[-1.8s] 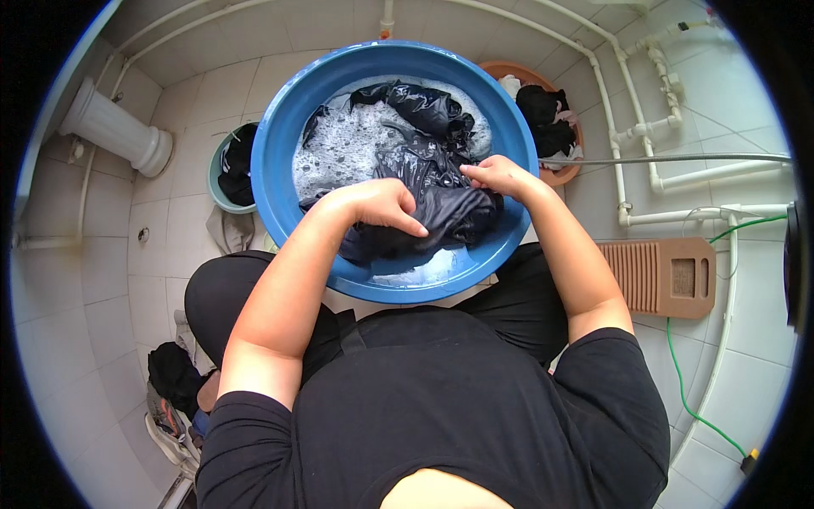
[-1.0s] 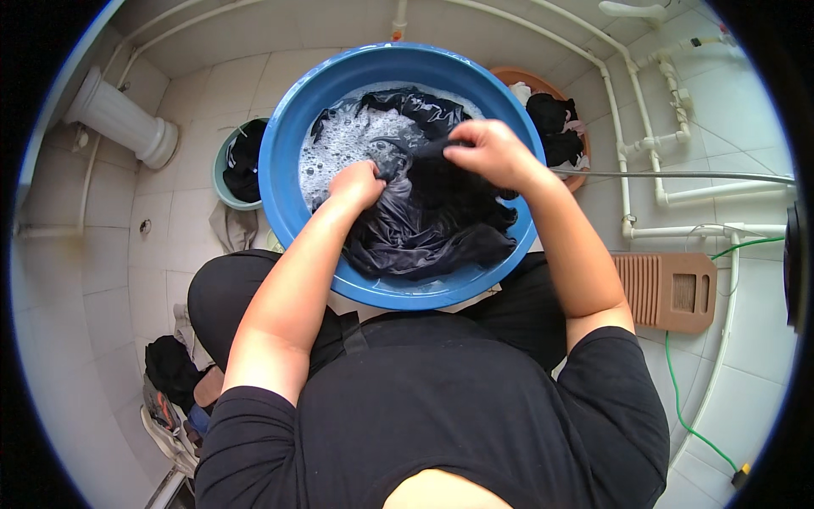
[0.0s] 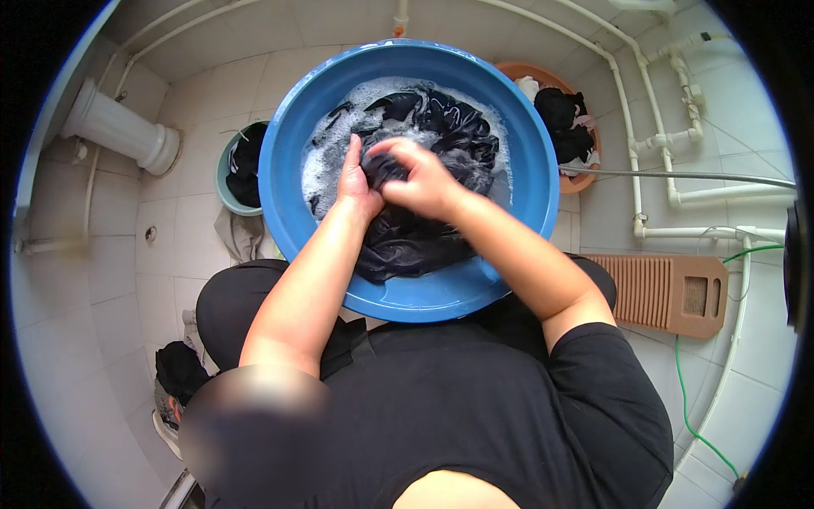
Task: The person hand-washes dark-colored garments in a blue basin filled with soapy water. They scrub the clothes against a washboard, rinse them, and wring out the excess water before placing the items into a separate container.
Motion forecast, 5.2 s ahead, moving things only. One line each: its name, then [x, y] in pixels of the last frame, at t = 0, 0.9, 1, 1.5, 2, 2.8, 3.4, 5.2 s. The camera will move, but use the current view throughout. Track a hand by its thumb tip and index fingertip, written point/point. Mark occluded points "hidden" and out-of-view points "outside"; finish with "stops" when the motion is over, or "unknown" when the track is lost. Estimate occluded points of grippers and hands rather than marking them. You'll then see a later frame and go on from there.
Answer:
dark gray wet garment: [407, 223] [413, 215] [410, 219] [426, 202] [422, 232] [410, 211] [425, 193] [423, 199]
left hand: [355, 137]/[387, 143] [351, 153]/[363, 153] [347, 166]/[347, 160] [375, 138]/[392, 150] [391, 143]/[412, 163] [390, 187]/[366, 171] [369, 151]/[391, 154] [381, 159]/[392, 170]
right hand: [384, 186]/[378, 158] [411, 142]/[419, 134] [396, 178]/[409, 158] [359, 222]/[357, 206] [391, 170]/[400, 171] [424, 158]/[439, 135] [358, 221]/[358, 209] [367, 227]/[370, 208]

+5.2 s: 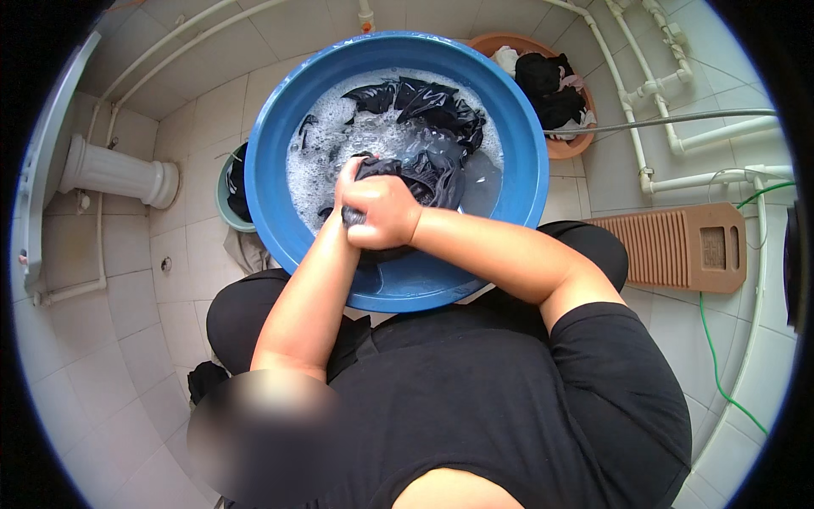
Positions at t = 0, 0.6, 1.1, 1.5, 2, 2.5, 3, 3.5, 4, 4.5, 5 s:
dark gray wet garment: [407, 188] [395, 194] [399, 204] [395, 207] [398, 182] [380, 171] [342, 114] [331, 137] [330, 142] [340, 152] [388, 148]
left hand: [361, 156]/[374, 165] [350, 158]/[347, 157] [357, 146]/[370, 144] [351, 135]/[360, 145] [360, 174]/[347, 135] [350, 250]/[338, 219] [258, 80]/[267, 54] [271, 128]/[286, 108] [323, 212]/[330, 191] [311, 182]/[316, 168] [360, 167]/[364, 132]
right hand: [351, 226]/[351, 207] [411, 138]/[418, 126] [369, 188]/[373, 173] [387, 174]/[396, 159] [455, 133]/[464, 109] [452, 152]/[451, 136] [443, 151]/[440, 135] [448, 150]/[446, 135] [445, 161]/[445, 148] [420, 166]/[416, 153] [410, 104]/[377, 131]

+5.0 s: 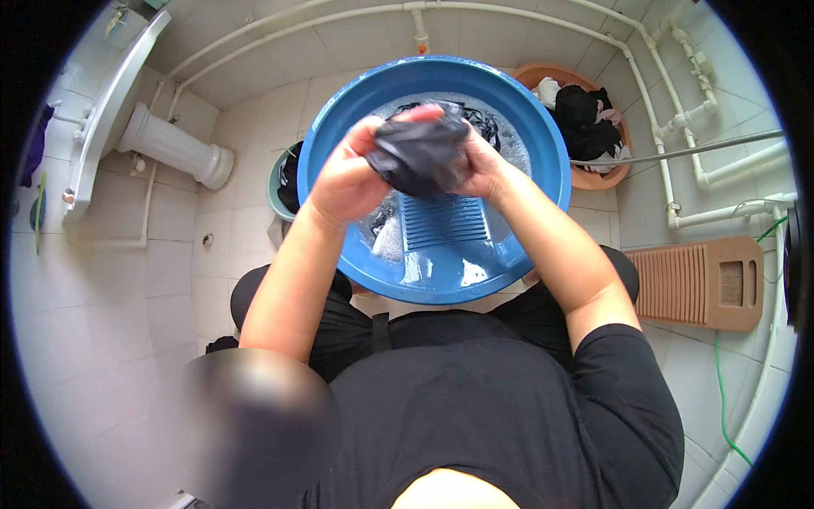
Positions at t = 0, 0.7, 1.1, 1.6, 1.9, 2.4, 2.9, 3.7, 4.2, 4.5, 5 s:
dark gray wet garment: [420, 153] [429, 187] [432, 193] [438, 203] [441, 232] [440, 235] [442, 245] [439, 243] [440, 203] [387, 164] [413, 144]
left hand: [390, 159]/[395, 131] [384, 154]/[416, 149] [430, 178]/[418, 161] [430, 165]/[420, 168] [429, 188]/[427, 194] [435, 200]/[430, 205] [437, 209]/[430, 217] [437, 203]/[434, 209] [426, 181]/[411, 172] [361, 183]/[341, 169] [377, 204]/[376, 192]
right hand: [446, 120]/[416, 141] [448, 160]/[429, 175] [437, 185]/[449, 187] [443, 177]/[453, 171] [434, 212]/[444, 209] [436, 217]/[445, 212] [440, 224]/[447, 217] [431, 225]/[439, 218] [452, 177]/[450, 179] [431, 134]/[437, 129] [425, 195]/[430, 188]

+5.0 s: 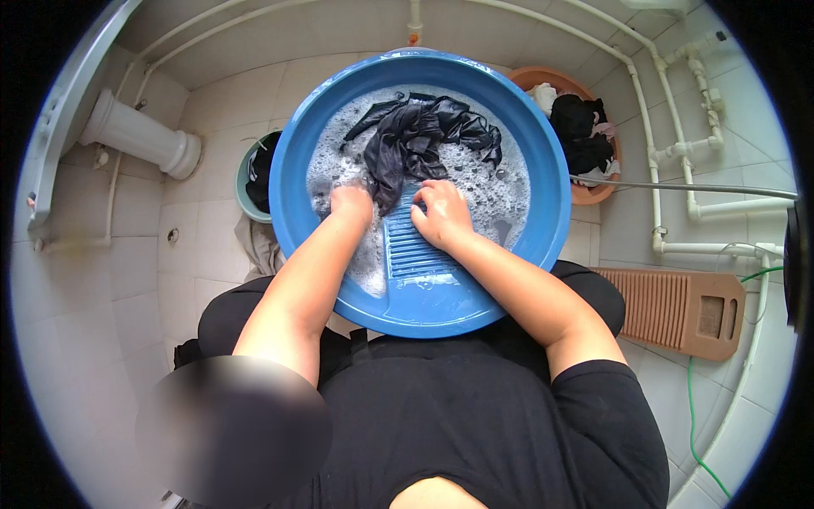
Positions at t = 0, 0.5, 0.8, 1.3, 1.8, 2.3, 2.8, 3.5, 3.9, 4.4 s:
dark gray wet garment: [401, 146] [394, 142] [376, 165] [388, 145] [366, 155] [405, 160] [422, 174] [419, 157] [425, 184] [446, 175]
left hand: [358, 211]/[357, 196] [360, 185]/[350, 175] [360, 143]/[350, 143] [368, 210]/[369, 182] [333, 161]/[336, 128] [331, 160]/[330, 131] [417, 183]/[409, 154] [408, 166]/[398, 144] [396, 184]/[385, 162] [405, 160]/[433, 145]
right hand: [414, 208]/[420, 200] [412, 203]/[419, 196] [415, 203]/[421, 199] [418, 203]/[423, 199] [415, 169]/[417, 130] [479, 143]/[476, 125] [446, 194]/[435, 156] [440, 163]/[446, 147] [485, 205]/[471, 192] [509, 135]/[458, 133]

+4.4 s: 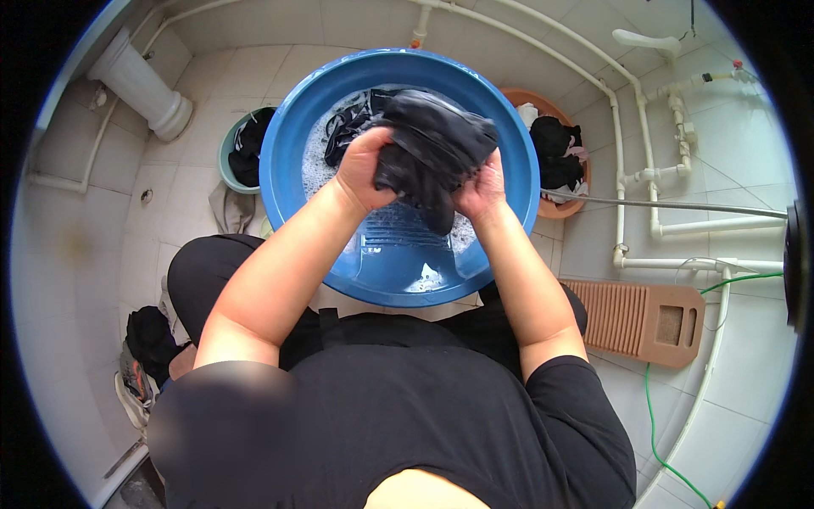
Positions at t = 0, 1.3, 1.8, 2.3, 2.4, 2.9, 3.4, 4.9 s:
dark gray wet garment: [430, 153] [410, 213] [408, 218] [403, 221] [409, 234] [411, 226] [407, 217] [406, 224]
left hand: [398, 128]/[424, 120] [403, 196]/[397, 197] [397, 200]/[393, 202] [394, 200]/[392, 195] [400, 215]/[400, 208] [406, 213]/[400, 207] [399, 202]/[392, 199] [409, 199]/[406, 202]
right hand: [491, 129]/[445, 122] [400, 222]/[412, 204] [400, 229]/[411, 213] [402, 213]/[414, 201] [400, 233]/[412, 218] [404, 238]/[417, 212] [400, 231]/[417, 203] [402, 221]/[407, 211]

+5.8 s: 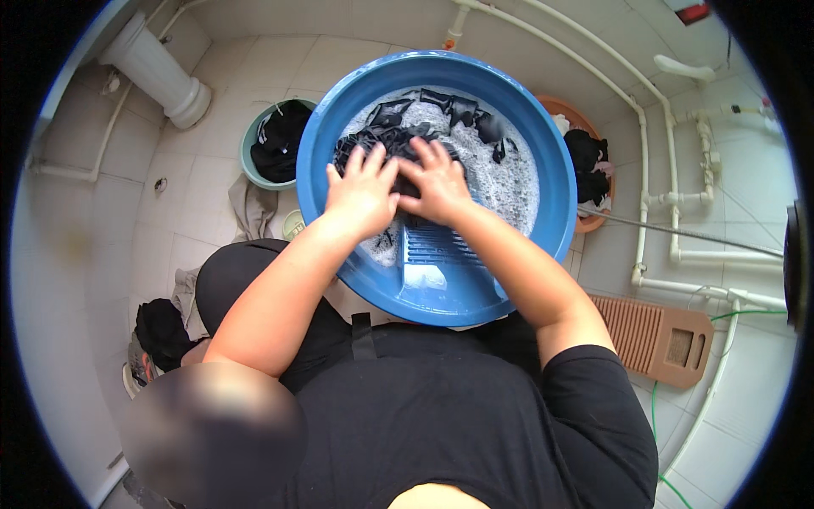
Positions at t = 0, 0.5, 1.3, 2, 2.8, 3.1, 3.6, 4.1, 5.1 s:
dark gray wet garment: [394, 159] [386, 146] [445, 166] [491, 193] [444, 229] [439, 203] [438, 209] [434, 213] [443, 249]
left hand: [396, 197]/[387, 158] [401, 203]/[391, 170] [399, 179]/[404, 128] [456, 178]/[486, 171] [444, 199]/[438, 206] [433, 172]/[426, 168] [434, 172]/[423, 170] [438, 176]/[428, 169] [444, 207]/[439, 204]
right hand: [403, 193]/[406, 156] [408, 153]/[410, 131] [483, 115]/[463, 115] [528, 174]/[486, 154] [444, 229]/[450, 224] [441, 178]/[454, 175] [448, 178]/[461, 178] [448, 183]/[453, 187] [446, 218]/[447, 219]

